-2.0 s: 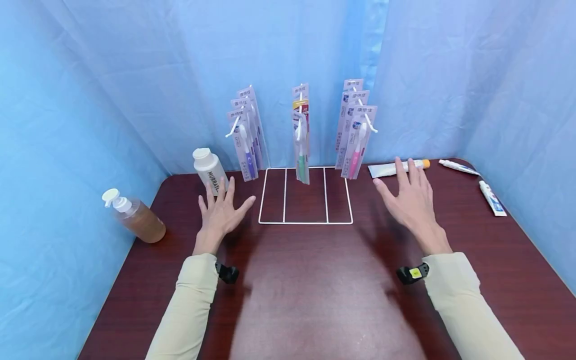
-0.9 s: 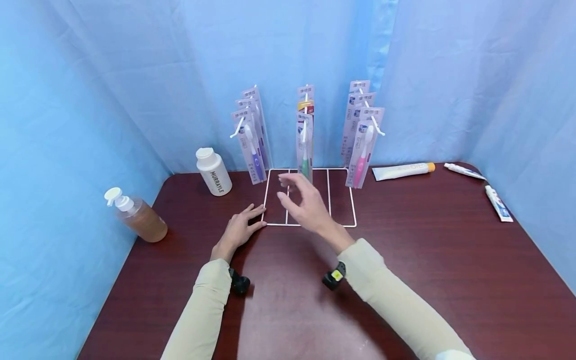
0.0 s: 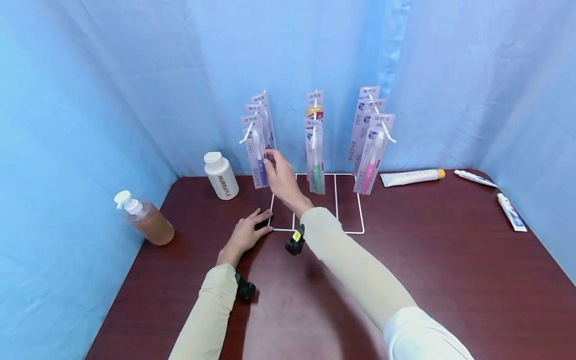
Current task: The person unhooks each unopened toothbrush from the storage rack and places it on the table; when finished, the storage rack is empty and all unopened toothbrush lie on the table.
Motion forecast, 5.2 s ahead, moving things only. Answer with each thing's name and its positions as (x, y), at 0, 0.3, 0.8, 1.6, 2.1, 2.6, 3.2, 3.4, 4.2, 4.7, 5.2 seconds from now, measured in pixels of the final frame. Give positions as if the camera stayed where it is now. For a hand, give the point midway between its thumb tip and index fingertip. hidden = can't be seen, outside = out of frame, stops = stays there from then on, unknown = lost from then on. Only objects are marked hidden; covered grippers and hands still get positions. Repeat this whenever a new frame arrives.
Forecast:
packaged purple toothbrush: (256, 151) (260, 154) (271, 165) (277, 193) (305, 255) (301, 274) stops
packaged purple toothbrush: (263, 134) (263, 134) (263, 134) (263, 134) (263, 134) (263, 134) (263, 134) (263, 134) (263, 134) (255, 143) (255, 145)
right hand: (269, 156) (272, 161) (286, 166) (292, 197) (315, 253) (312, 268) (312, 260) (303, 235) (274, 151) (271, 139) (269, 142)

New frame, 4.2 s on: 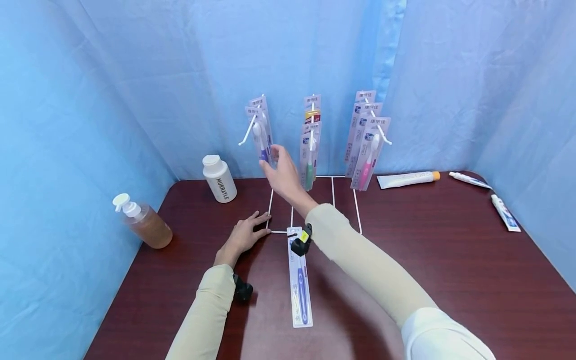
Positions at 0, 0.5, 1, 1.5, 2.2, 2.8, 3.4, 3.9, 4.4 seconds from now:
packaged purple toothbrush: (261, 142) (254, 145) (253, 147) (265, 158) (268, 179) (285, 203) (321, 271) (319, 276) (318, 280)
right hand: (272, 154) (269, 142) (267, 145) (277, 145) (276, 161) (294, 186) (330, 250) (329, 256) (329, 256)

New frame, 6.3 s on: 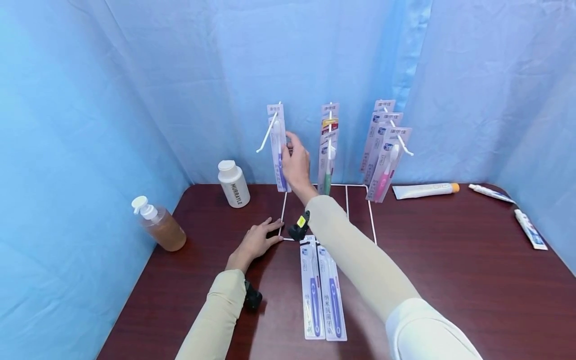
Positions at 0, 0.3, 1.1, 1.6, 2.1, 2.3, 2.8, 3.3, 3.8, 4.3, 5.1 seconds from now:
packaged purple toothbrush: (279, 147) (284, 158) (290, 185) (298, 202) (335, 249) (349, 272) (355, 291) stops
packaged green toothbrush: (327, 167) (327, 167) (327, 167) (327, 167) (327, 167) (327, 167) (327, 167) (327, 167) (327, 167) (335, 173) (342, 203)
right hand: (288, 139) (291, 145) (293, 171) (302, 188) (341, 231) (354, 249) (362, 269) (360, 267) (346, 190) (338, 170) (347, 198)

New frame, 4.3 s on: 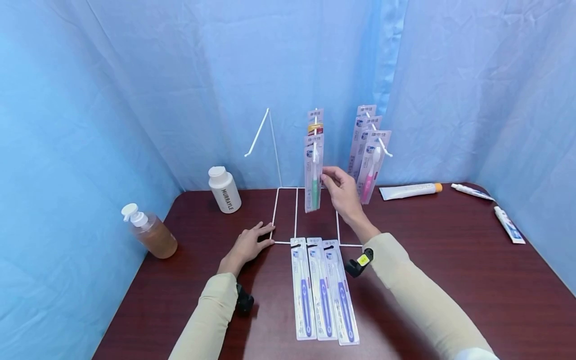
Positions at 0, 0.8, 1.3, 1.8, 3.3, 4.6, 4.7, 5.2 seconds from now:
packaged green toothbrush: (314, 174) (320, 202) (327, 212) (366, 260) (360, 292) stops
blue toothbrush in yellow pack: (316, 131) (316, 131) (316, 131) (316, 131) (316, 131) (314, 168) (315, 171) (320, 196)
right hand: (324, 173) (332, 199) (338, 209) (374, 246) (354, 234) (325, 166) (325, 169) (331, 193)

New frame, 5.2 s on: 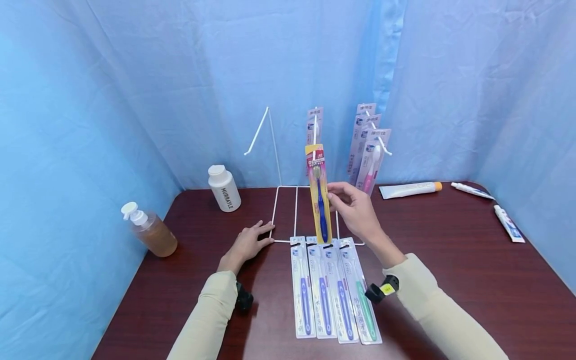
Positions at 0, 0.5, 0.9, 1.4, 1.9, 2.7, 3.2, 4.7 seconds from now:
blue toothbrush in yellow pack: (319, 194) (323, 207) (345, 217) (379, 264) (377, 285) stops
packaged pink toothbrush: (315, 129) (315, 129) (315, 129) (315, 129) (315, 129) (315, 129) (315, 129) (320, 170)
right hand: (330, 191) (333, 202) (355, 211) (382, 248) (381, 269) (354, 224) (325, 178) (330, 165)

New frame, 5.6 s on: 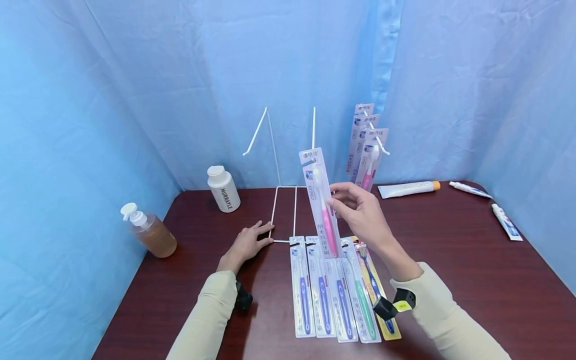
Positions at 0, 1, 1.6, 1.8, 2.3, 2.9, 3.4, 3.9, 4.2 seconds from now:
packaged pink toothbrush: (320, 203) (387, 259) (399, 282) (396, 283) stops
packaged pink toothbrush: (371, 163) (371, 163) (371, 163) (371, 163) (371, 163) (369, 166) (376, 185) (387, 199) (405, 208)
right hand: (332, 195) (392, 241) (403, 263) (400, 264) (399, 245) (380, 164) (384, 183) (396, 196) (415, 204)

